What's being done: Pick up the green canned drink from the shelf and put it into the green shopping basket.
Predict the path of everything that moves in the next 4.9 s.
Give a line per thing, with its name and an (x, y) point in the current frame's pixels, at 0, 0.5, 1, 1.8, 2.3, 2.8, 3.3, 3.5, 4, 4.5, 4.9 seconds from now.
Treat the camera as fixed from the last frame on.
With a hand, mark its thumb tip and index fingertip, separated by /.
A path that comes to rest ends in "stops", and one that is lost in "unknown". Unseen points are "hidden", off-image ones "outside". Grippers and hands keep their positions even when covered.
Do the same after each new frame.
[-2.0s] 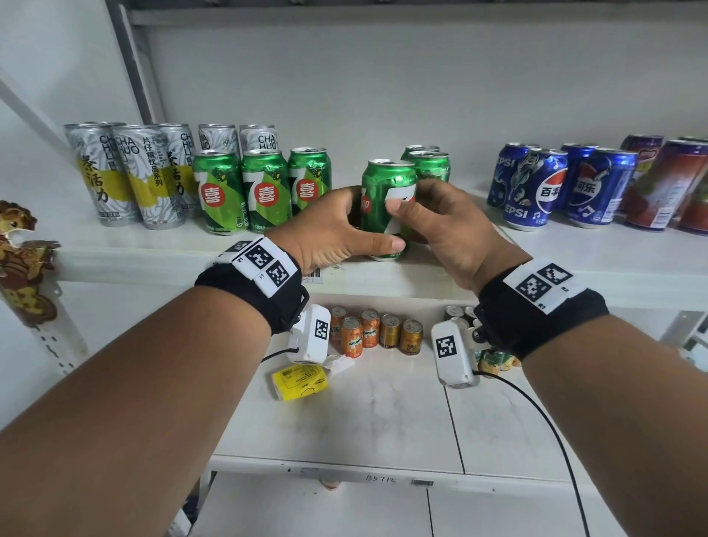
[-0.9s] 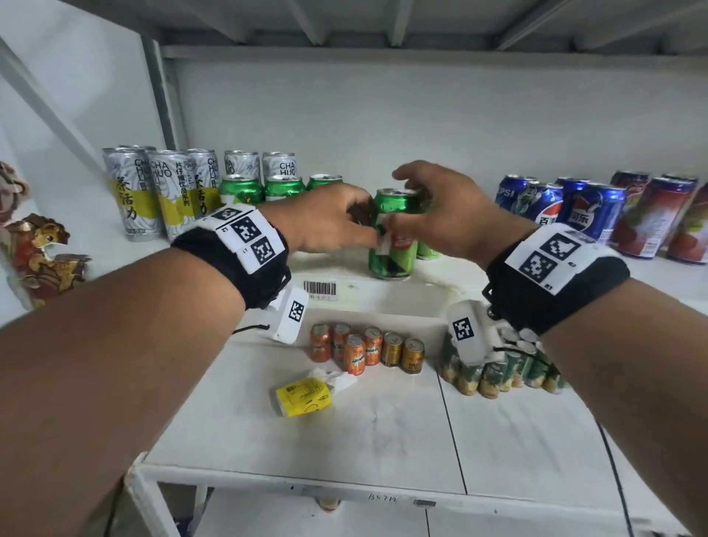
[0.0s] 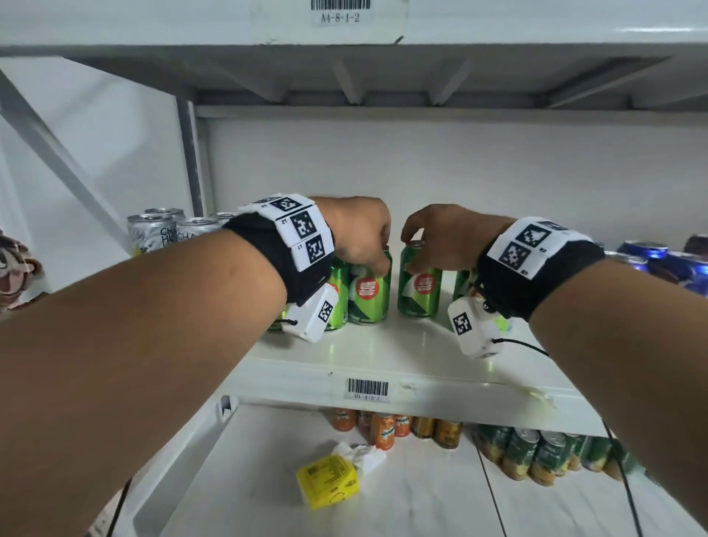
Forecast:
green 7-Up can: (419, 281) (436, 278) (433, 250) stops
green 7-Up can: (368, 288) (405, 293) (430, 288) stops
green 7-Up can: (336, 295) (336, 295) (336, 295) (340, 281) (375, 278) (410, 259) stops
green 7-Up can: hidden hidden hidden (268, 292) (314, 288) (366, 287) (410, 297) stops
green 7-Up can: (465, 285) (465, 285) (465, 285) (465, 285) (465, 285) (465, 285) (500, 303) (529, 312) (570, 329) (562, 319) (543, 320)
left hand: (383, 268)/(374, 252) (422, 273)/(413, 254) (391, 256)/(375, 230) (311, 275)/(316, 252) (359, 275)/(357, 249) (395, 274)/(395, 248) (477, 268)/(472, 248) (522, 316)/(503, 284) (580, 361)/(570, 329) (578, 365)/(543, 303) (549, 367)/(537, 302)
right hand: (408, 265)/(405, 240) (438, 240)/(426, 229) (404, 218)/(391, 216) (336, 260)/(340, 239) (374, 252)/(368, 243) (424, 229)/(422, 226) (492, 285)/(484, 261) (525, 291)/(521, 265) (556, 297)/(556, 289) (579, 324)/(555, 296) (591, 326)/(553, 299)

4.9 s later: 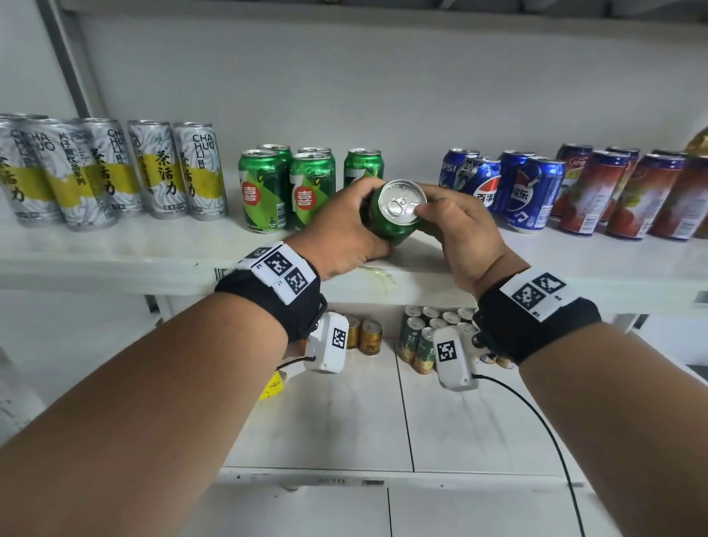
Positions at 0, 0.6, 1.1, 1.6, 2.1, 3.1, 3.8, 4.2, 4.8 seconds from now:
green 7-Up can: (393, 210) (406, 222) (415, 199) (408, 214) (458, 219) hidden hidden hidden (548, 210)
green 7-Up can: (363, 168) (363, 168) (363, 168) (363, 168) (363, 168) (369, 186) (375, 189) (409, 204) (408, 209)
left hand: (398, 252)/(394, 197) (390, 257)/(402, 200) (408, 230)/(389, 195) (421, 250)/(408, 216) (451, 242)/(443, 210) (360, 155)/(352, 141) (352, 169)/(348, 150) (405, 216)/(395, 182) (418, 246)/(405, 211)
right hand: (423, 209)/(401, 191) (406, 203)/(408, 203) (418, 192)/(414, 180) (389, 206)/(410, 193) (434, 195)/(451, 173) (373, 156)/(372, 142) (357, 171)/(358, 154) (394, 174)/(398, 153) (397, 203)/(404, 203)

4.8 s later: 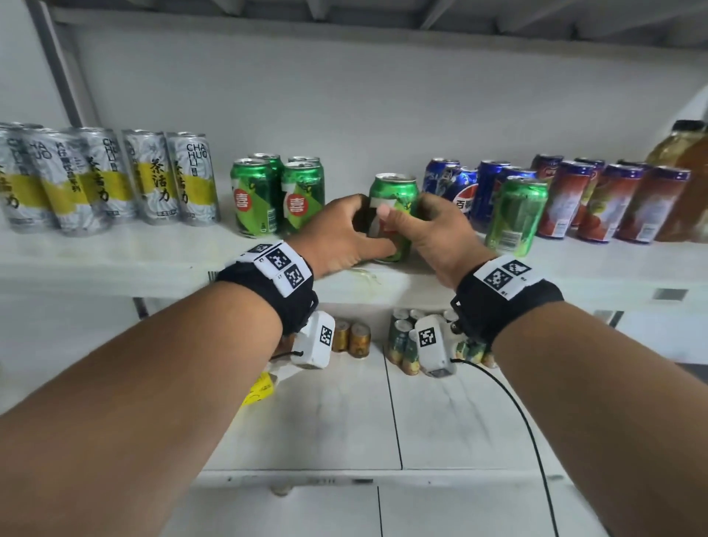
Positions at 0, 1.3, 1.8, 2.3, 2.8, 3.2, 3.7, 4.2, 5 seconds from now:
green 7-Up can: (392, 216) (386, 207) (384, 215) (384, 212) (366, 180) (346, 188) (352, 184) stops
blue Pepsi can: (460, 192) (460, 192) (460, 192) (460, 192) (460, 192) (460, 192) (460, 192) (464, 194) (436, 208)
left hand: (401, 250)/(390, 218) (384, 230)/(374, 214) (383, 251)/(378, 205) (388, 237)/(371, 213) (331, 173)/(329, 154) (335, 178)/(323, 162) (412, 166)/(403, 159) (422, 197)/(413, 184) (431, 247)/(416, 206)
right hand: (381, 210)/(388, 210) (394, 209)/(392, 201) (382, 236)/(392, 204) (390, 193)/(392, 194) (347, 166)/(354, 149) (326, 177)/(332, 162) (417, 156)/(423, 149) (444, 206)/(442, 175) (405, 207)/(421, 191)

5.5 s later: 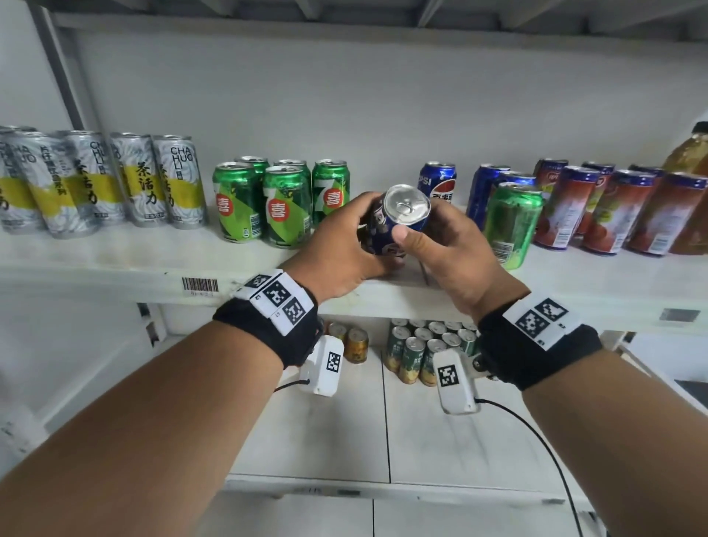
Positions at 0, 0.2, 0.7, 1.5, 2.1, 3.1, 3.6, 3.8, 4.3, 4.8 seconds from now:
green 7-Up can: (512, 226) (512, 226) (512, 226) (512, 226) (512, 226) (537, 243) (600, 261) outside outside outside
blue Pepsi can: (396, 220) (396, 229) (385, 229) (385, 221) (413, 231) (447, 242) (549, 259) outside outside outside
left hand: (404, 263)/(394, 205) (397, 267)/(399, 211) (393, 269)/(399, 211) (400, 260)/(391, 207) (421, 255)/(399, 211) (442, 217)/(436, 201) (530, 246)/(525, 215) (674, 292)/(665, 258) outside outside
right hand: (397, 229)/(403, 210) (416, 229)/(407, 215) (408, 231)/(405, 218) (426, 205)/(405, 217) (417, 200)/(413, 207) (501, 227)/(508, 189) (564, 259)/(570, 226) (670, 306)/(683, 265) outside outside

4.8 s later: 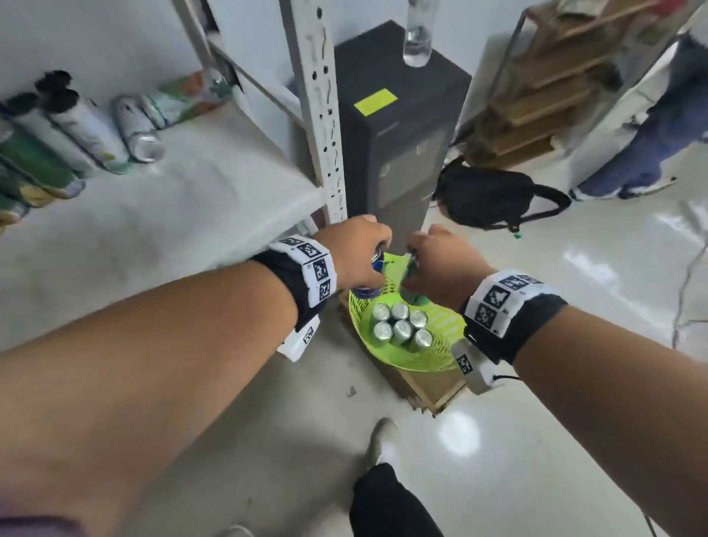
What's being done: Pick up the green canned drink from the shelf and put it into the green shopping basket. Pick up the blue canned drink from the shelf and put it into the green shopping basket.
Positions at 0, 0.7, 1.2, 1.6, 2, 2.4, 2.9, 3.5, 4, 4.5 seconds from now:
blue Pepsi can: (371, 275) (396, 288) hidden hidden hidden hidden hidden hidden hidden hidden
left hand: (380, 280)/(377, 254) (393, 292)/(398, 279) (383, 287)/(380, 279) (238, 286)/(238, 268) unknown
right hand: (405, 283)/(413, 256) (417, 294)/(408, 285) (394, 287)/(391, 278) (255, 287)/(264, 263) outside unknown

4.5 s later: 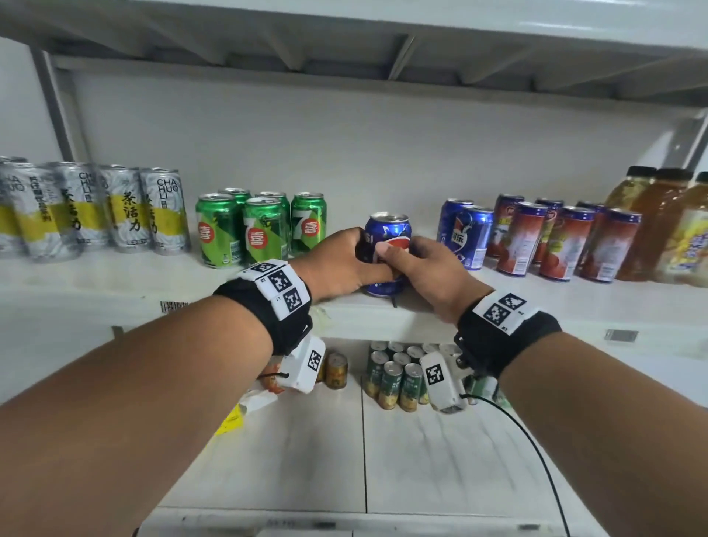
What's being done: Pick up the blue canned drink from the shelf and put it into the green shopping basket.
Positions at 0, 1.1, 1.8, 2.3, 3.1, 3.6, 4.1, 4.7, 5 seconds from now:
left hand: (397, 273)/(389, 252) (373, 236)/(364, 264) (378, 283)/(376, 239) (382, 286)/(381, 239) (387, 282)/(381, 242) (397, 291)/(383, 257) (399, 291)/(387, 261) (394, 286)/(380, 257) (391, 280)/(379, 252)
right hand: (377, 243)/(382, 247) (382, 258)/(380, 256) (381, 262)/(388, 243) (398, 247)/(394, 246) (388, 237)/(387, 241) (393, 239)/(390, 245) (397, 245)/(398, 244) (384, 244)/(389, 242) (393, 249)/(389, 242)

